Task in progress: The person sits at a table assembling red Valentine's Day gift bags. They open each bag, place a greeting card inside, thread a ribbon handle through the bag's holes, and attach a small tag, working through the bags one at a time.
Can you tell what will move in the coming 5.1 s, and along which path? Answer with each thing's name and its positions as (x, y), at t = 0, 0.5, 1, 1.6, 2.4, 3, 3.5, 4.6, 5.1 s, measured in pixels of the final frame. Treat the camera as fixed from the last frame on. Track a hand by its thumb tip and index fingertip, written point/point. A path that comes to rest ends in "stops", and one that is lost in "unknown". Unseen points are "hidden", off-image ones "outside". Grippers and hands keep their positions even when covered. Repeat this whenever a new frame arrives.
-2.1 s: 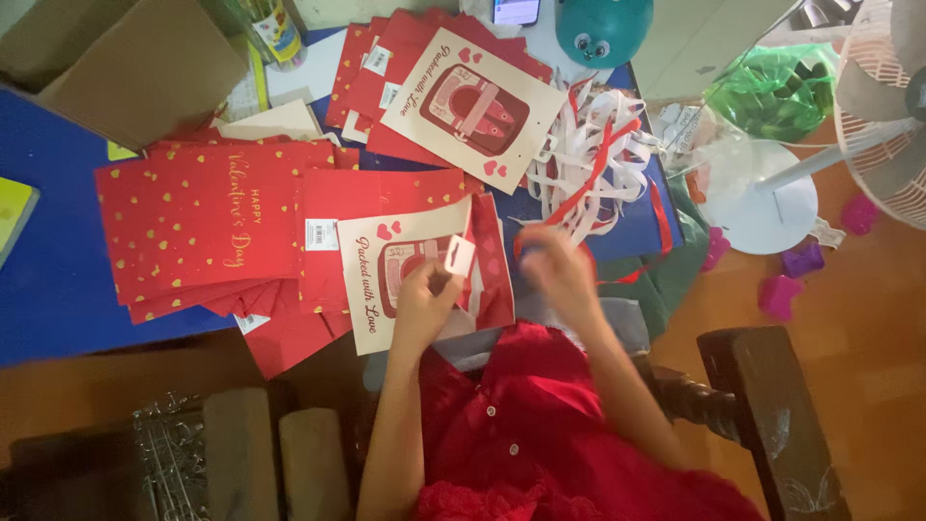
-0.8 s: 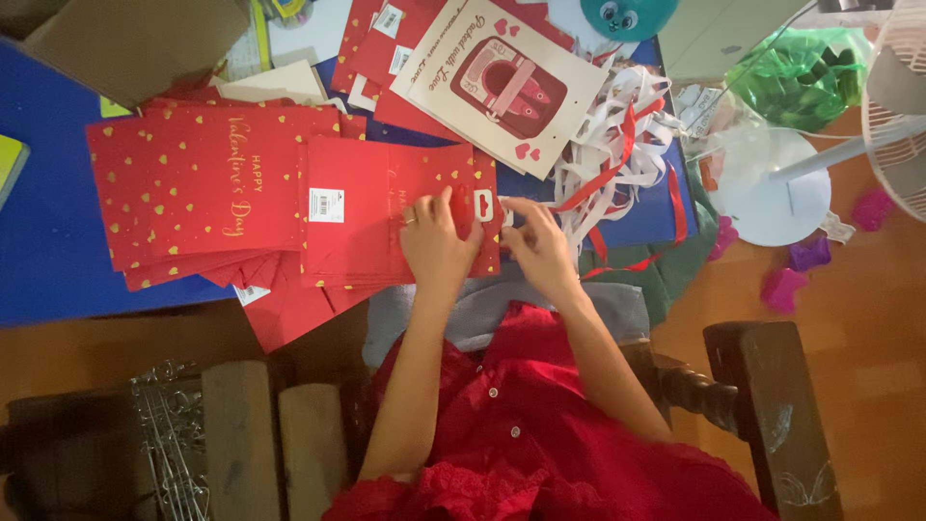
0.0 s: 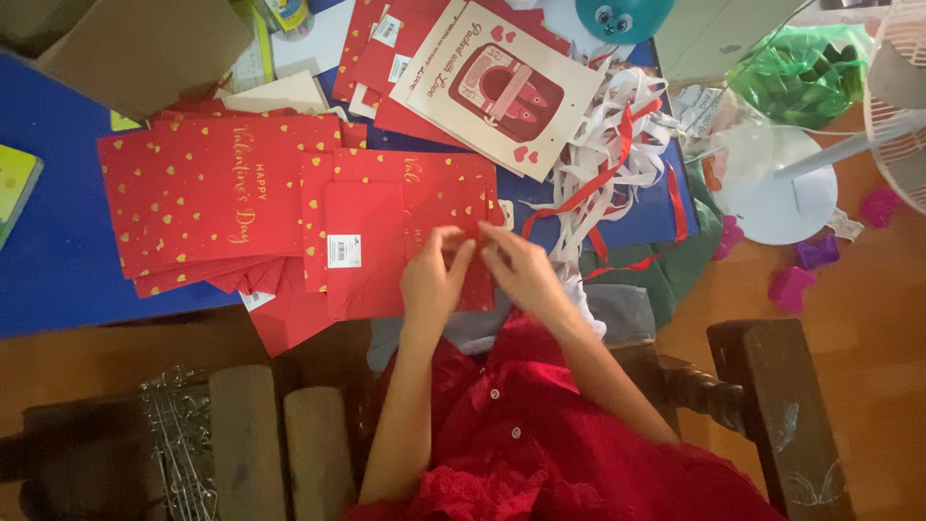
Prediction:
red ribbon handle: hidden hidden hidden hidden hidden (473, 249) (483, 251) (426, 244) (433, 241)
left hand: (471, 242)/(456, 237) (466, 244)/(459, 245) (470, 260)/(469, 260) (466, 250)/(461, 261) (431, 251)/(432, 265) (416, 222)/(426, 222) (469, 249)/(466, 245) (432, 230)/(443, 233) (462, 237)/(464, 236)
right hand: (488, 251)/(484, 224) (493, 247)/(497, 207) (484, 255)/(477, 239) (487, 238)/(476, 247) (478, 234)/(469, 253) (480, 249)/(474, 249) (483, 246)/(473, 239) (474, 234)/(465, 243) (482, 232)/(479, 232)

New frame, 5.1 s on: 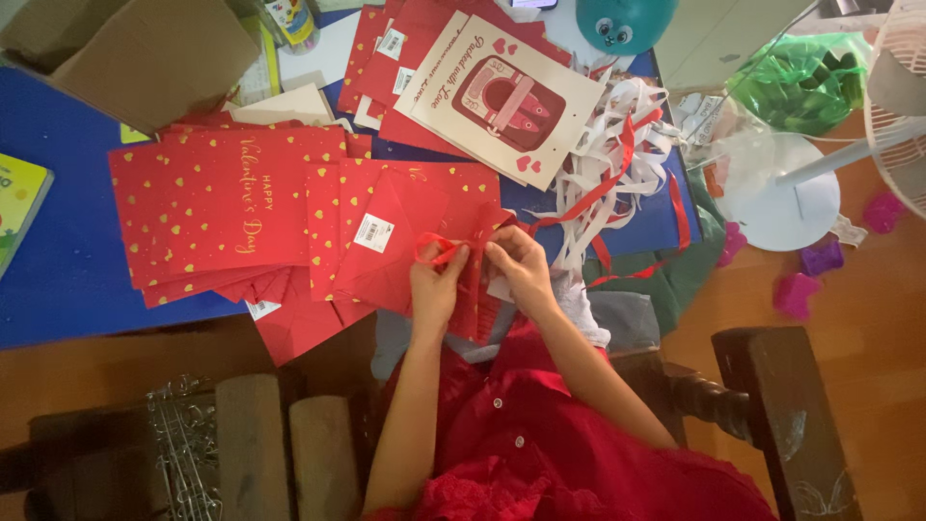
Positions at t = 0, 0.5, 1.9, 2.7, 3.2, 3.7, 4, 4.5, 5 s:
red ribbon handle: (437, 249) (437, 248) (473, 235) (462, 244) (463, 251) (475, 266) (470, 269) (492, 271) (488, 276)
left hand: (465, 245)/(468, 244) (469, 246)/(472, 243) (479, 275)/(467, 277) (466, 269)/(458, 278) stops
right hand: (485, 240)/(482, 240) (478, 250)/(477, 244) (484, 253)/(481, 244) (469, 304)/(472, 289) (474, 291)/(478, 284) (495, 282)/(494, 265) (479, 299)/(479, 286) (509, 271)/(512, 259) (498, 277)/(500, 272)

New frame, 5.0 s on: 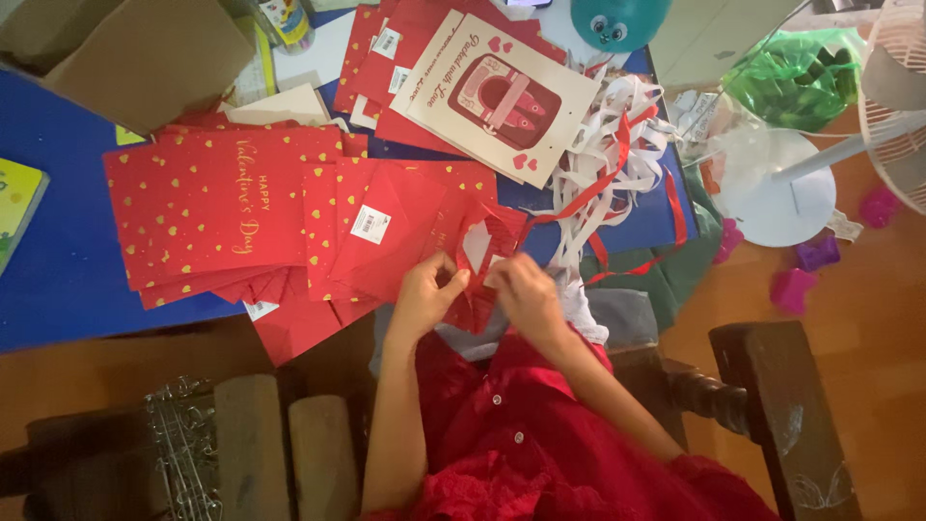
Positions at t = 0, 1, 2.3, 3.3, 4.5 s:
red ribbon handle: (486, 275) (501, 268) (496, 280) (504, 263) (570, 164)
left hand: (466, 273)/(453, 281) (468, 272)/(456, 280) (474, 294)/(474, 279) (469, 276)/(465, 268) (469, 276)/(463, 266)
right hand: (496, 275)/(498, 270) (521, 257)/(520, 250) (491, 293)/(488, 282) (487, 287)/(488, 272) (564, 197)/(586, 150)

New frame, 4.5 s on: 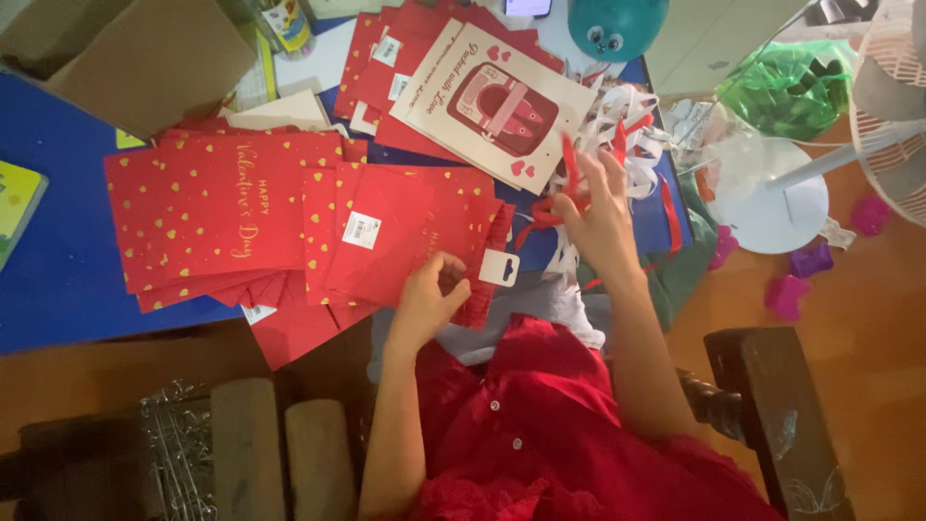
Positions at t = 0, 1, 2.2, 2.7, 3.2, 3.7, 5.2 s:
red Valentine's gift bag with gold hearts: (415, 246) (424, 263) (415, 247) (434, 267) (437, 266) (433, 268) (426, 265)
left hand: (467, 281)/(461, 271) (460, 290)/(462, 277) (513, 255)/(493, 242) (499, 258)/(485, 257) (487, 267)/(482, 267) (457, 256)/(461, 260) (449, 236)/(457, 238)
right hand: (561, 203)/(583, 157) (511, 282)/(495, 268) (507, 254)/(496, 251) (537, 253)/(508, 253) (491, 260)/(490, 251) (501, 248)/(497, 255) (492, 246)/(483, 244)

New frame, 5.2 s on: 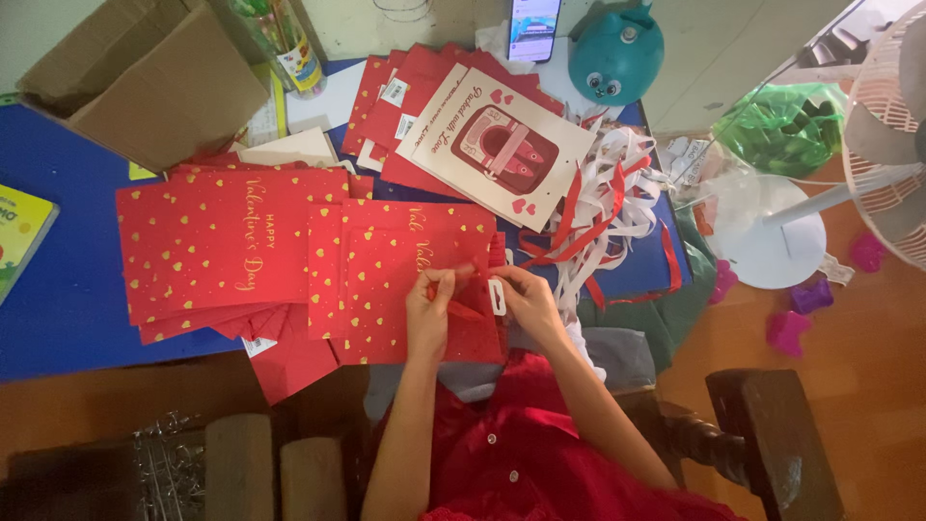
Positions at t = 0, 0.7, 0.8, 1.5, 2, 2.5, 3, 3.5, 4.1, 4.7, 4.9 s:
red ribbon handle: (459, 294) (471, 294) (471, 294) (478, 294) (480, 295) (481, 295) (482, 295) (481, 299) (461, 305) stops
left hand: (450, 268)/(458, 269) (486, 282)/(485, 271) (484, 282)/(481, 276) (477, 275)/(474, 276) (476, 274)/(475, 274) (480, 276)/(478, 277) (481, 278)/(480, 269) (476, 276)/(475, 273) (440, 274)/(438, 269) (497, 340)/(477, 322) (493, 313)/(477, 311)

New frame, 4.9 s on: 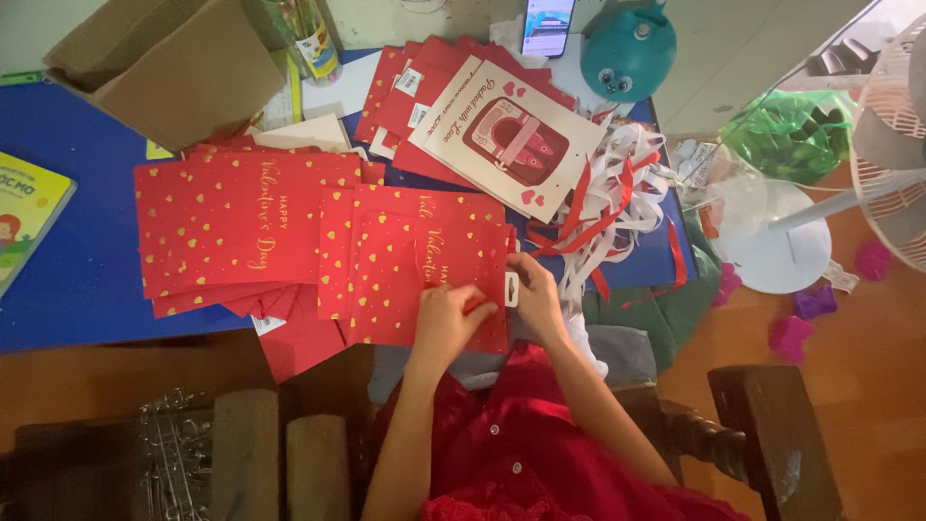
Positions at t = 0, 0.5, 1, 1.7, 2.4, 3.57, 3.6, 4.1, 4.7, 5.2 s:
red ribbon handle: (467, 304) (465, 304) (471, 305) (484, 307) (504, 295) (502, 302) (502, 302) (509, 300) (547, 270) (547, 269)
right hand: (497, 269)/(494, 254) (498, 321)/(497, 294) (494, 318)/(497, 304) (486, 317)/(494, 299) (520, 295)/(520, 283) (511, 297)/(513, 292) (513, 295)/(516, 290) (513, 299)/(512, 284) (541, 286)/(543, 264) (500, 303)/(500, 296)

